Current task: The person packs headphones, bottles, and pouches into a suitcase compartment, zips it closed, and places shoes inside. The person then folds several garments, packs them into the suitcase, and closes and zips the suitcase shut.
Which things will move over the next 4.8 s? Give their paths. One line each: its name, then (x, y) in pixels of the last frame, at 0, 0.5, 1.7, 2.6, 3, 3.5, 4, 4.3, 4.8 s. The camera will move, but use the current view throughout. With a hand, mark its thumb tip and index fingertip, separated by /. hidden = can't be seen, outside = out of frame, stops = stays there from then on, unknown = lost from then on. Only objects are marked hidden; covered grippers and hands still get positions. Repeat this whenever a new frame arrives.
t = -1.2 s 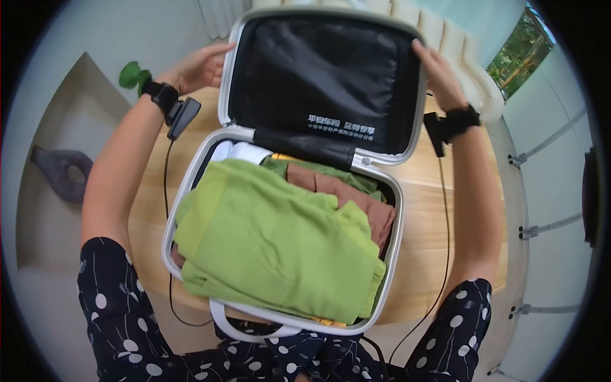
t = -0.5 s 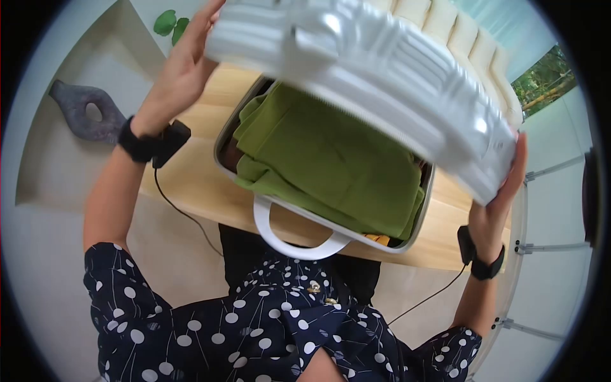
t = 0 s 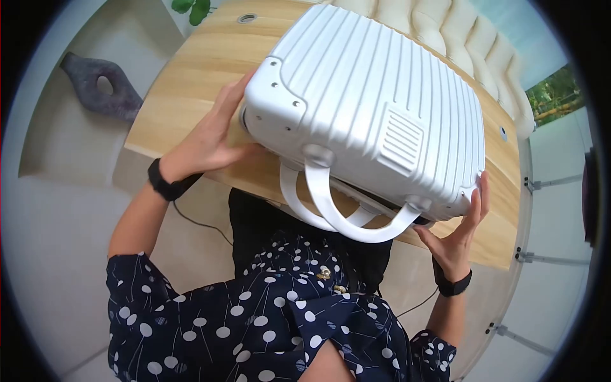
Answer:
white ribbed hard-shell suitcase: (368, 115) (382, 113) (399, 111) (384, 133) (386, 130) (396, 123) (395, 131) (393, 141) (399, 131)
left hand: (259, 146)/(258, 70) (284, 133)/(284, 74) (276, 30)/(290, 38) (365, 24)/(359, 39) (366, 24)/(352, 39) (278, 43)/(294, 40) (213, 156)/(225, 149) (210, 167)/(222, 149) (262, 205)/(272, 199)
right hand: (421, 219)/(474, 188) (433, 198)/(493, 170) (486, 148)/(481, 132) (449, 98)/(439, 98) (452, 107)/(445, 104) (477, 138)/(475, 133) (461, 242)/(462, 234) (448, 263)/(450, 254) (450, 246)/(448, 240)

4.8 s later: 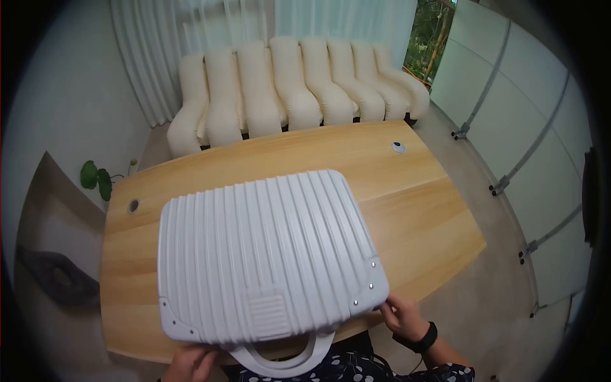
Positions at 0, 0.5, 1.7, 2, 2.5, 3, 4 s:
white ribbed hard-shell suitcase: (267, 258) (268, 250) (269, 248) (269, 243) stops
left hand: (208, 358)/(213, 351) (268, 338)/(271, 327) (310, 318)/(308, 310) (312, 319)/(307, 311) (317, 324)/(313, 314) (314, 323)/(313, 315) (313, 323)/(311, 309)
right hand: (379, 303)/(374, 299) (380, 267)/(372, 263) (354, 311)/(346, 301) (325, 314)/(321, 299) (324, 312)/(321, 302) (320, 309)/(315, 302) (321, 308)/(317, 302)

